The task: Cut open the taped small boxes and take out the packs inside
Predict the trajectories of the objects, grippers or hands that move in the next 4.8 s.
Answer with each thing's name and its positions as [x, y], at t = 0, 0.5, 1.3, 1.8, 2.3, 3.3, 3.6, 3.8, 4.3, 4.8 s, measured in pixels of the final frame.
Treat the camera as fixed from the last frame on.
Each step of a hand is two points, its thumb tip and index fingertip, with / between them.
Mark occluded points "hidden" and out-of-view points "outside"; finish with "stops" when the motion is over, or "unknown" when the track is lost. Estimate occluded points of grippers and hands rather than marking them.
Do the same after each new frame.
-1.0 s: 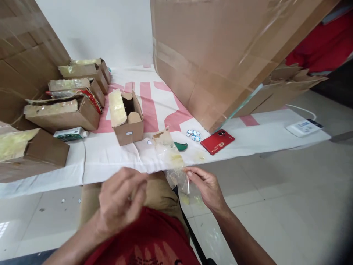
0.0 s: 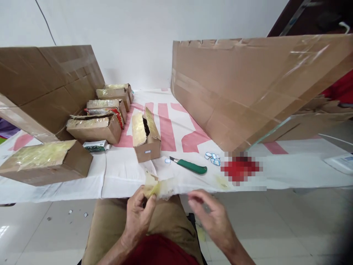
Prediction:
small taped cardboard box: [146, 136] [146, 136] [146, 136] [138, 141] [135, 151] [132, 151] [132, 151] [129, 151] [127, 159] [130, 167]
strip of yellowish packing tape: [157, 187] [174, 200] hidden hidden hidden hidden hidden hidden hidden hidden
left hand: [156, 194]/[159, 197] [171, 206]/[166, 192] [136, 164]/[129, 154] [124, 149]/[118, 142] [105, 153]/[104, 147] [89, 151]/[102, 147] [106, 154]/[104, 148] [107, 159]/[103, 146] [105, 174]/[104, 162] [105, 191]/[110, 189]
right hand: [192, 196]/[188, 193] [179, 196]/[175, 202] [208, 194]/[204, 188] [139, 168]/[144, 146] [153, 149]/[154, 135] [150, 150]/[149, 149] [149, 148]/[156, 136] [147, 148]/[147, 138] [151, 158]/[148, 150] [155, 172]/[153, 164]

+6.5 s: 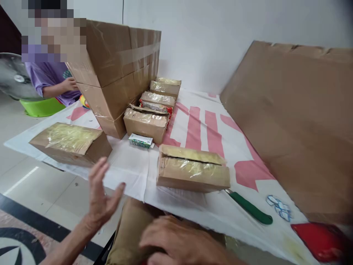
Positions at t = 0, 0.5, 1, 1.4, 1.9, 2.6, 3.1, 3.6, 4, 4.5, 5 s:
small taped cardboard box: [192, 169] [186, 169] [137, 148] [136, 149] [143, 138] [150, 127] stops
small taped cardboard box: [71, 145] [71, 145] [71, 145] [71, 145] [71, 145] [71, 145] [71, 145] [128, 161] [175, 173] [175, 174] [169, 169]
green utility knife: [250, 208] [250, 208] [250, 208] [250, 208] [250, 208] [250, 208] [250, 208] [250, 208] [250, 208] [250, 208] [241, 204]
left hand: [122, 180]/[108, 163] [160, 184]/[154, 169] [120, 157]/[112, 150] [132, 170]/[115, 160] [145, 152]/[126, 143] [152, 169]/[150, 161] unknown
right hand: outside/[136, 256] [199, 186]/[201, 175] [155, 169]/[159, 152] [151, 172]/[159, 155] [155, 158]/[161, 145] [168, 163]/[167, 156] [126, 172]/[122, 159] [151, 173]/[153, 158] [204, 186]/[203, 174] [202, 186]/[202, 177] [243, 206]/[239, 199]

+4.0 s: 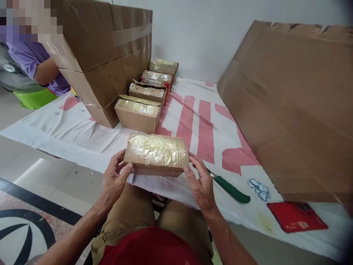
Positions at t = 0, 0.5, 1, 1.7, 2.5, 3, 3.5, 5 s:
small taped cardboard box: [157, 155] [157, 155] [154, 152] [158, 150] [160, 152] [161, 154] [155, 154] [159, 163]
green utility knife: [229, 188] [229, 188] [221, 184] [176, 145] [200, 157] [211, 162] [215, 165] [215, 165]
left hand: [131, 163]/[126, 150] [131, 163]/[125, 154] [130, 154]/[124, 148] [135, 147]/[130, 149] [132, 149]/[129, 149] [138, 152]/[132, 144] [130, 156]/[127, 155] [136, 165]/[131, 151]
right hand: [184, 166]/[185, 156] [182, 166]/[184, 159] [224, 186]/[222, 180] [181, 148]/[173, 142] unknown

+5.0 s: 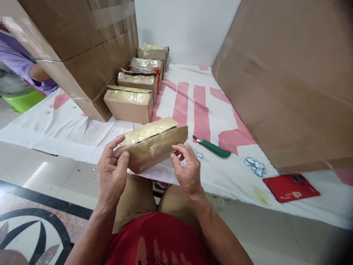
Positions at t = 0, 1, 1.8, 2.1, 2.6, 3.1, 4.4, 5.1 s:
small taped cardboard box: [152, 146] [146, 148] [144, 146] [147, 146] [151, 145] [151, 144] [159, 145] [161, 145]
small scrap of clear tape: hidden hidden hidden hidden [167, 151] [159, 148] [245, 122] hidden
left hand: [129, 150]/[123, 137] [150, 178]/[153, 172] [139, 169]/[139, 159] [139, 167]/[139, 158] [134, 162]/[132, 154] [145, 164]/[137, 147] [143, 150]/[143, 142] [145, 150]/[143, 138]
right hand: [174, 153]/[171, 148] [165, 155]/[163, 162] [159, 151]/[160, 157] [165, 151]/[165, 157] [176, 142]/[165, 151] [158, 148]/[155, 156] [250, 131]/[254, 138] [173, 155]/[163, 148]

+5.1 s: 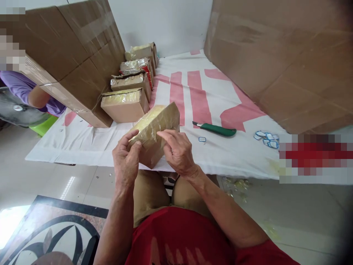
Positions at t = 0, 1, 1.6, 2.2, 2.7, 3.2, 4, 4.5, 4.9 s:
small taped cardboard box: [154, 134] [151, 134] [150, 135] [151, 135] [153, 134] [152, 133] [148, 132] [145, 134] [145, 134]
strip of yellowish packing tape: [152, 134] [155, 137] [164, 140] [167, 140] [167, 138] [164, 148] [185, 141] [202, 134] [164, 163]
left hand: [140, 141]/[137, 131] [143, 143]/[144, 133] [146, 147]/[147, 137] [152, 149]/[152, 145] [151, 148]/[154, 146] [152, 147]/[154, 145] [146, 149]/[149, 145] [141, 158]/[137, 147] [173, 169]/[172, 156]
right hand: [168, 141]/[157, 137] [161, 140]/[160, 144] [164, 138]/[165, 138] [167, 137]/[169, 137] [169, 131]/[173, 134] [160, 144]/[161, 146] unknown

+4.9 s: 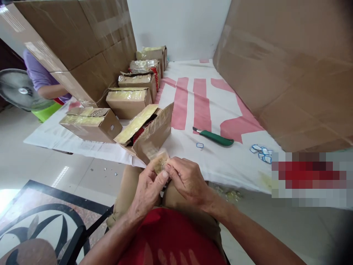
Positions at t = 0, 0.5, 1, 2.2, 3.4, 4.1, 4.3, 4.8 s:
strip of yellowish packing tape: [161, 162] [156, 160] [157, 161] [168, 175] [175, 191] [212, 211] [258, 222] hidden
left hand: [169, 168]/[169, 157] [155, 163]/[159, 173] [160, 164]/[159, 155] [168, 178]/[166, 163] [175, 194]/[178, 189] [192, 198]/[199, 207] [194, 206]/[195, 199] [198, 212]/[194, 204]
right hand: [167, 165]/[167, 175] [159, 172]/[163, 179] [161, 168]/[161, 173] [174, 174]/[171, 173] [174, 189]/[175, 192] [217, 214]/[209, 208] [257, 225]/[251, 219] [275, 228]/[266, 219]

